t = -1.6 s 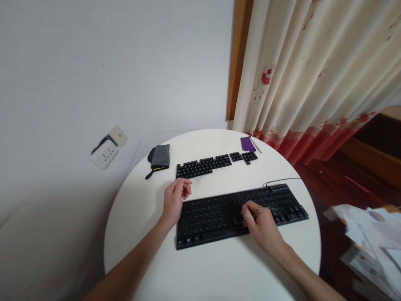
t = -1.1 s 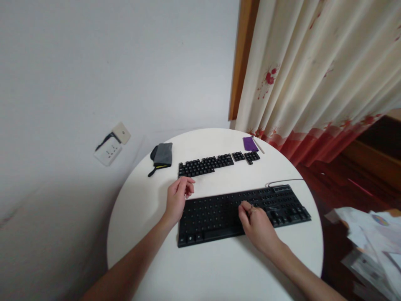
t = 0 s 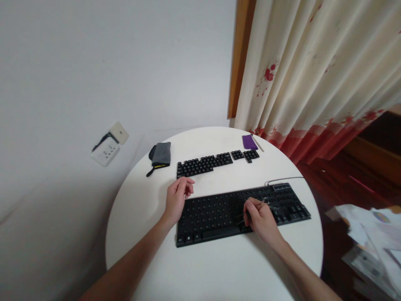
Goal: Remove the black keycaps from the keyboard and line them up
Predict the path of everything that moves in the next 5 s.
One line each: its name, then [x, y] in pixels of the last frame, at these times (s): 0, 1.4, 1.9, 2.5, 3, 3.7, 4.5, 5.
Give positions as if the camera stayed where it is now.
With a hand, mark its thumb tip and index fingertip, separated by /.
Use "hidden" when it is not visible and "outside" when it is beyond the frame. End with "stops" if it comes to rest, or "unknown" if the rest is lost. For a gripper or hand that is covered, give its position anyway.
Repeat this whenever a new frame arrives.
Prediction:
wire keycap puller: [254, 209] [231, 198] [233, 199] [225, 203] [227, 170] [220, 165] [219, 164] [256, 180]
black keycap: [239, 222] [216, 199] [209, 194] [214, 199] [221, 174] [217, 170] stops
left hand: [186, 179]/[193, 184] [213, 200]/[215, 198] [210, 195]/[210, 191] [213, 203]/[212, 199] [192, 181]/[198, 185] stops
right hand: [245, 201]/[245, 213] [222, 193]/[221, 201] [234, 185]/[231, 198] [217, 205]/[214, 201] [224, 176]/[224, 174] [220, 173]/[222, 173] [219, 171]/[219, 172] [254, 171]/[245, 180]

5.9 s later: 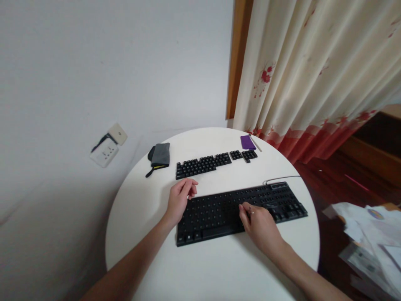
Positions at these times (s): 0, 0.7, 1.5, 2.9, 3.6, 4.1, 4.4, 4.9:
wire keycap puller: [251, 212] [257, 209] [231, 190] [223, 202] [226, 169] [224, 168] [222, 164] [220, 164]
black keycap: hidden [245, 222] [215, 198] [213, 198] [222, 173] [221, 173] [219, 169] [217, 168]
left hand: [192, 180]/[196, 186] [193, 181]/[197, 186] [209, 201]/[214, 190] [212, 202]/[210, 197] [193, 182]/[198, 189] stops
right hand: [240, 207]/[242, 220] [246, 202]/[246, 215] [221, 186]/[222, 196] [216, 202]/[210, 200] [224, 174]/[225, 175] [225, 175]/[226, 176] [223, 171]/[224, 172] [222, 170]/[222, 171]

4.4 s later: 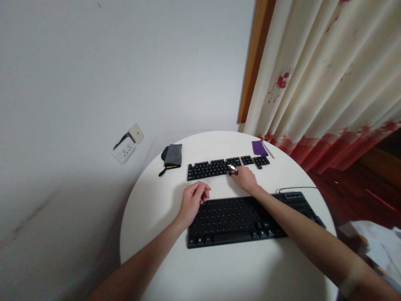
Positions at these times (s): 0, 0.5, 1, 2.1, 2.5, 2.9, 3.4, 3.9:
wire keycap puller: [233, 168] [231, 167] [254, 166] [270, 217] [276, 217] [277, 209] [238, 193] [240, 201]
black keycap: hidden hidden hidden hidden [262, 227] [257, 218] [223, 199] [223, 202]
left hand: [205, 183]/[209, 192] [205, 183]/[209, 191] [204, 183]/[208, 191] [205, 183]/[208, 190] [206, 183]/[209, 191] [209, 185]/[212, 192] [221, 200]/[226, 194] [222, 201]/[223, 201]
right hand: [234, 175]/[234, 176] [233, 174]/[232, 175] [247, 162]/[242, 171] [259, 213]/[260, 224] [265, 210]/[266, 223] [265, 200]/[265, 214] [227, 189]/[227, 199] [230, 196]/[229, 205]

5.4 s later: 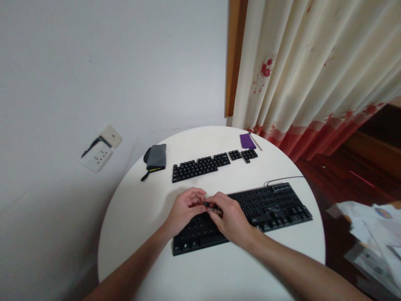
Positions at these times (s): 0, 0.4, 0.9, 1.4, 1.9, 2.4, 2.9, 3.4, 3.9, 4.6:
wire keycap puller: [216, 210] [222, 194] [226, 165] [224, 163] [222, 162] [222, 162] [232, 164] [226, 162] [232, 161] [264, 216]
black keycap: [206, 204] [215, 194] [223, 172] [221, 170] stops
left hand: [207, 208]/[204, 195] [193, 189]/[199, 191] [187, 185]/[194, 193] [186, 185]/[194, 193] [186, 185]/[194, 193] [187, 185]/[194, 194] stops
right hand: [212, 211]/[203, 204] [216, 197]/[214, 196] [225, 174]/[225, 173] [224, 173]/[225, 172] [223, 171]/[224, 171] [223, 171]/[224, 171] [229, 172]/[230, 173] [224, 171]/[224, 170] [228, 171]/[228, 172] [258, 221]/[254, 219]

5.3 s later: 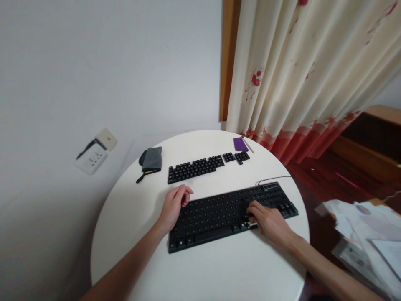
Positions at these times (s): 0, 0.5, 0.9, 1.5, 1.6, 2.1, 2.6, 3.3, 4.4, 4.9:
wire keycap puller: [253, 217] [254, 221] [257, 198] [226, 169] [225, 169] [225, 169] [226, 165] [225, 164] [299, 190] [297, 195]
long black keycap: [249, 217] [249, 217] [250, 196] [222, 172] [222, 172] [223, 171] [221, 169] stops
right hand: [254, 216]/[247, 215] [255, 214]/[248, 214] [254, 199]/[249, 197] [224, 172]/[224, 172] [223, 172]/[223, 172] [226, 174]/[231, 174] [225, 171]/[228, 170] [223, 171]/[228, 170] [292, 183]/[289, 193] [289, 191]/[288, 201]

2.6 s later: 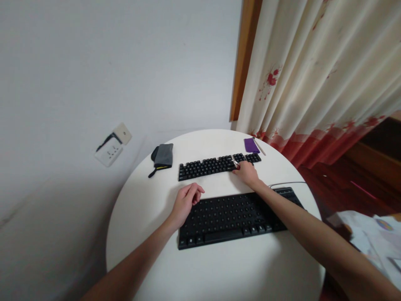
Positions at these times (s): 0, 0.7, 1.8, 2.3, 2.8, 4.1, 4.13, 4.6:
wire keycap puller: [236, 165] [235, 164] [317, 197] [313, 202] [309, 203] [314, 204] [315, 205] [316, 202]
black keycap: hidden hidden hidden hidden hidden [295, 213] [295, 213] [291, 205]
right hand: [235, 172]/[238, 171] [232, 171]/[237, 171] [309, 189]/[304, 199] [304, 197]/[302, 207] [301, 197]/[298, 208] [305, 196]/[303, 209] [306, 196]/[304, 208] [306, 193]/[302, 203]

